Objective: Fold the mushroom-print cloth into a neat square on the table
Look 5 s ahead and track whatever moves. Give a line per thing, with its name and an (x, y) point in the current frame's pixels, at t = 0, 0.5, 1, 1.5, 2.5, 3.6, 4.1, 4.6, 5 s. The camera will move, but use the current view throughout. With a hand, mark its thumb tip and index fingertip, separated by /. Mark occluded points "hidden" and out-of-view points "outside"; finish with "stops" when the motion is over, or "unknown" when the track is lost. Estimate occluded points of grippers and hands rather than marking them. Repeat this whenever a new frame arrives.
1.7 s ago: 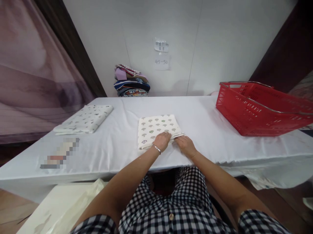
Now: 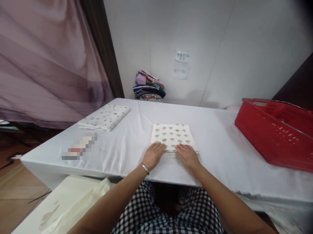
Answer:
white mushroom-print cloth: (173, 138) (173, 138) (177, 141) (179, 139) (178, 142) (172, 141) (174, 141) (174, 141) (166, 137)
left hand: (164, 152)/(167, 148) (158, 142)/(158, 137) (163, 147)/(162, 143) (160, 135)/(159, 135) (165, 144)/(161, 145) (161, 132)/(157, 131) (161, 133)/(157, 131) (164, 144)/(159, 139) (149, 132)/(147, 127)
right hand: (178, 153)/(174, 148) (177, 155)/(172, 150) (200, 145)/(194, 139) (178, 155)/(180, 146) (178, 147)/(179, 140) (177, 136)/(182, 131) (187, 138)/(188, 134) (189, 144)/(192, 138) (183, 146)/(188, 139)

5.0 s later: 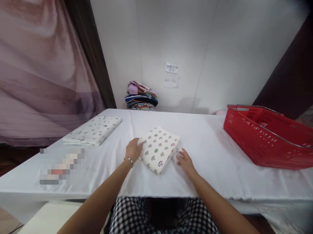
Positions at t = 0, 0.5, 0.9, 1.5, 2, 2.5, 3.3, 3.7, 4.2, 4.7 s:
left hand: (142, 143)/(140, 139) (153, 169)/(159, 159) (137, 164)/(141, 153) (138, 163)/(136, 154) (139, 159)/(134, 154) (137, 160)/(134, 156) (142, 160)/(141, 147) (147, 155)/(148, 148) (140, 149)/(138, 145) (150, 156)/(149, 158)
right hand: (177, 156)/(181, 147) (177, 141)/(177, 138) (178, 152)/(178, 148) (175, 157)/(172, 150) (175, 158)/(172, 150) (174, 159)/(171, 151) (169, 158)/(168, 148) (162, 140)/(164, 136) (169, 144)/(170, 139) (180, 145)/(183, 139)

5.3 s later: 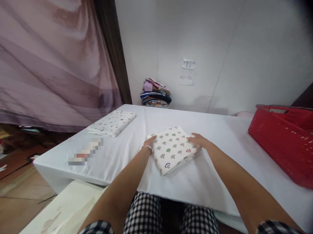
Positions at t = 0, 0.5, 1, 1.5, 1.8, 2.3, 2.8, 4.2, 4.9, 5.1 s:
white mushroom-print cloth: (173, 148) (174, 149) (173, 122) (172, 146) (174, 147) (173, 146) (173, 145) (167, 147) stops
left hand: (157, 136)/(155, 138) (165, 134)/(166, 129) (158, 111)/(157, 102) (148, 166)/(158, 157) (158, 162)/(161, 155) (158, 160)/(164, 156) (171, 164)/(178, 157) (160, 161)/(161, 161) (163, 165)/(162, 160) (162, 162)/(160, 163)
right hand: (186, 138)/(190, 134) (188, 137)/(182, 132) (197, 116)/(197, 108) (199, 166)/(190, 158) (195, 162)/(190, 156) (194, 163)/(190, 164) (192, 144)/(194, 139) (192, 155)/(186, 155) (190, 162)/(185, 158) (189, 159)/(185, 157)

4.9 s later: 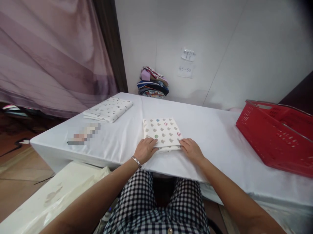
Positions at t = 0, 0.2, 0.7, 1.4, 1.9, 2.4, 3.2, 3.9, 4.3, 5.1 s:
left hand: (158, 147)/(158, 143) (157, 145)/(156, 146) (156, 148)/(156, 146) (154, 146)/(156, 142) (152, 145)/(155, 145) (164, 155)/(168, 151) (165, 153)/(168, 148) (160, 152)/(164, 149) (156, 151)/(158, 149) (146, 147)/(149, 141)
right hand: (182, 146)/(178, 142) (181, 143)/(178, 142) (179, 148)/(176, 146) (171, 151)/(171, 149) (168, 145)/(165, 144) (170, 143)/(167, 143) (172, 146)/(169, 147) (173, 150)/(170, 147) (172, 150)/(170, 150) (173, 151)/(167, 149)

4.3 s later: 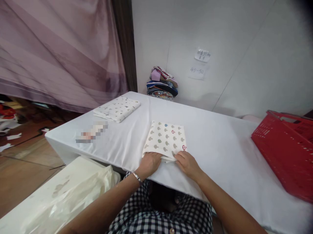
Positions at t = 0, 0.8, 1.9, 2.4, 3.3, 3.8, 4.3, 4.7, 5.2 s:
left hand: (160, 159)/(162, 157) (150, 154)/(154, 148) (153, 145)/(158, 143) (148, 149)/(152, 148) (155, 147)/(157, 148) (155, 152)/(156, 150) (152, 149)/(153, 148) (150, 150)/(152, 148) (165, 149)/(162, 141)
right hand: (177, 160)/(174, 160) (177, 161)/(171, 158) (180, 146)/(175, 144) (185, 144)/(186, 143) (182, 148)/(179, 147) (182, 151)/(179, 149) stops

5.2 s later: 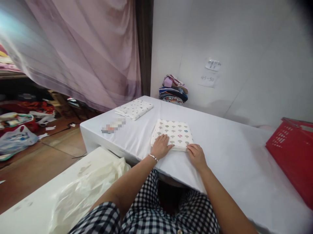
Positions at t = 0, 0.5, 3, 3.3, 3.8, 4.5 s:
left hand: (174, 145)/(171, 138) (161, 131)/(157, 130) (157, 121)/(156, 125) (157, 126)/(155, 129) (154, 131)/(153, 135) (157, 122)/(155, 124)
right hand: (189, 149)/(186, 147) (189, 148)/(187, 147) (187, 138)/(189, 135) (188, 138)/(190, 135) (187, 140)/(189, 136) (187, 141)/(189, 136)

